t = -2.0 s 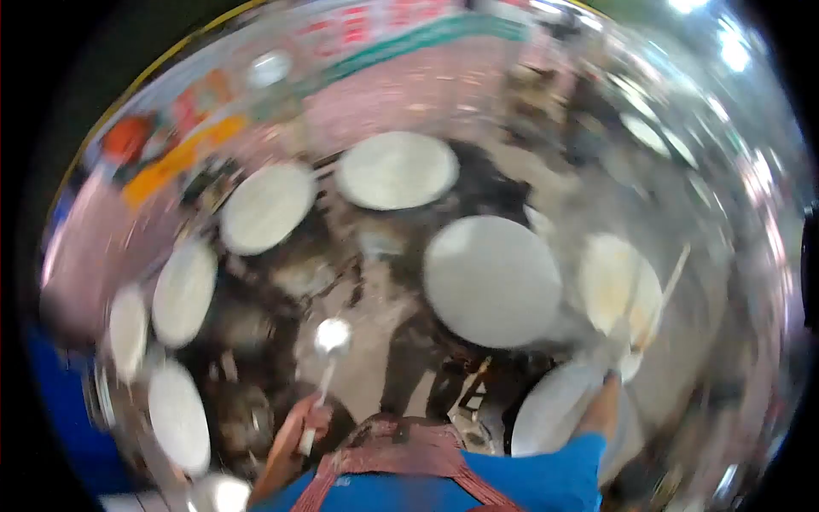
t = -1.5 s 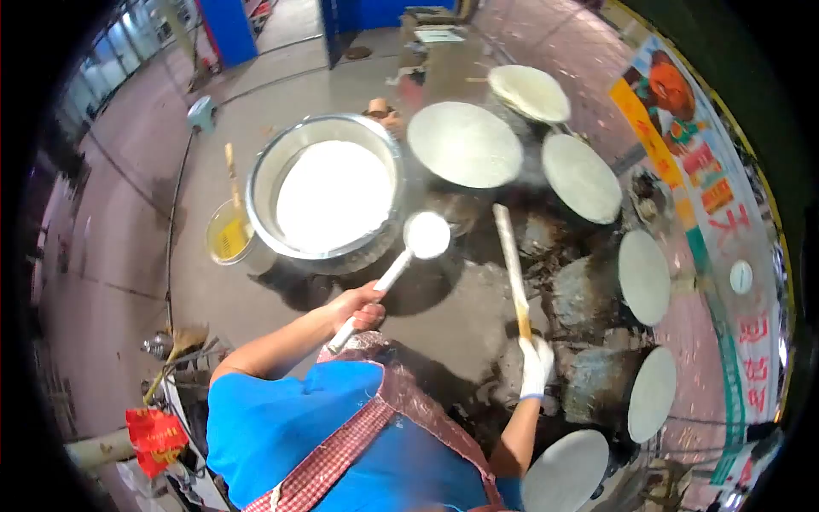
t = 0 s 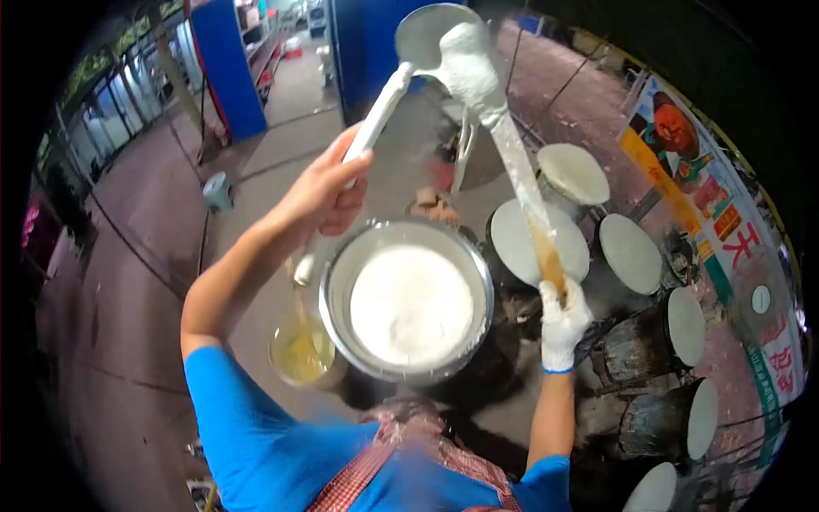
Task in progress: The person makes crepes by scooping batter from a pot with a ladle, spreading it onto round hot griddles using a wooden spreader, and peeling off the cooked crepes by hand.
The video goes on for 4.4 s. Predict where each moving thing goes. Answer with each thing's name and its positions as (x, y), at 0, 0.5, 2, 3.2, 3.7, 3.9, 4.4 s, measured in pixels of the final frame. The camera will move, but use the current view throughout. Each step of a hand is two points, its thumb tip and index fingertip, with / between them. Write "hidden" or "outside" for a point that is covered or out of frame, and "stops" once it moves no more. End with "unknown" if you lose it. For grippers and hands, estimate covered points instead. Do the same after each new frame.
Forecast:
metal ladle with white handle: (374, 122) (554, 282) outside outside (579, 511) (583, 504) (577, 494)
long wooden spreader stick: (525, 192) (576, 359) outside outside outside outside outside
left hand: (374, 153)/(377, 131) (523, 314)/(530, 292) outside outside/(579, 511) outside/(575, 504) (556, 511)/(575, 498) (552, 505)/(570, 488)
right hand: (546, 285)/(559, 274) (548, 434)/(541, 435) outside outside outside outside outside

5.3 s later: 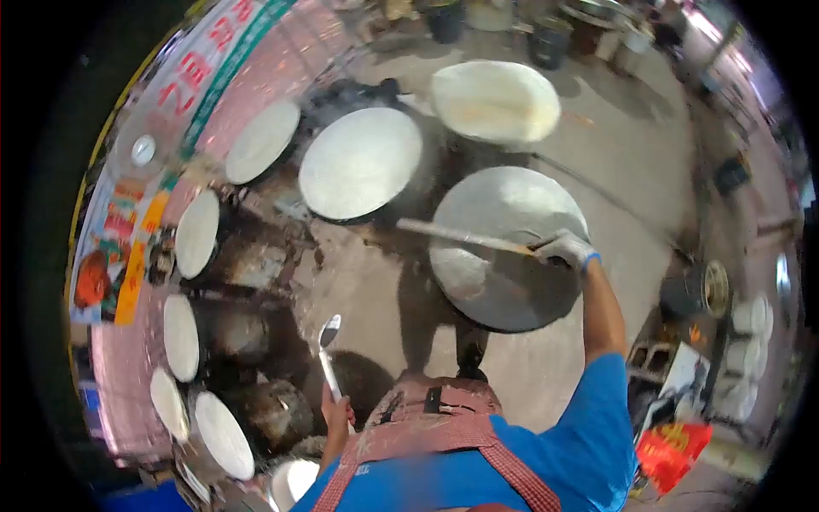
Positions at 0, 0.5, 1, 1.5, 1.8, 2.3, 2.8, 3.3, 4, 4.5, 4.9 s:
metal ladle with white handle: (328, 369) (308, 362) (286, 377) (308, 375) (342, 370) (338, 373) (315, 364) (375, 300) (345, 324) (240, 337) (215, 349)
long wooden spreader stick: (470, 238) (488, 331) (453, 325) (512, 325) (498, 354) (518, 292) (562, 291) (524, 292) (418, 298) (255, 260) (201, 252)
left hand: (348, 399)/(328, 379) (312, 387)/(304, 362) (293, 404)/(287, 376) (308, 386)/(307, 399) (341, 383)/(339, 395) (343, 393)/(337, 399) (316, 374)/(310, 383) (377, 315)/(370, 317) (342, 333)/(350, 332) (246, 342)/(248, 345) (221, 349)/(222, 357)
right hand: (542, 253)/(542, 257) (487, 409)/(491, 406) (446, 374)/(457, 371) (505, 389)/(511, 385) (502, 394)/(510, 389) (522, 329)/(526, 322) (547, 351)/(546, 348) (540, 369)/(548, 367) (424, 383)/(441, 373) (291, 293)/(296, 295) (228, 252)/(234, 253)

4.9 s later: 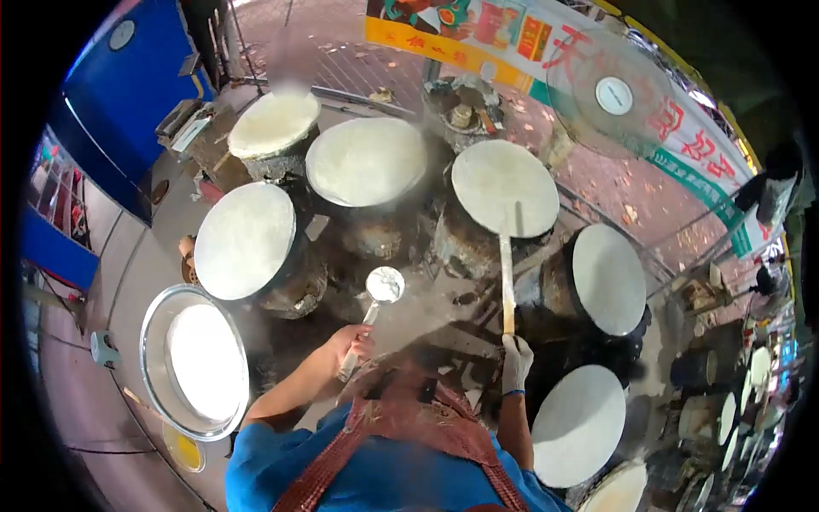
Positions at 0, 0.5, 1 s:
metal ladle with white handle: (370, 316) (456, 168) (447, 161)
long wooden spreader stick: (507, 271) (499, 193) (476, 193)
left hand: (372, 326)/(362, 335) (462, 172)/(459, 175) (455, 167)/(450, 170)
right hand: (509, 337)/(506, 339) (502, 245)/(507, 236) (486, 220)/(490, 218)

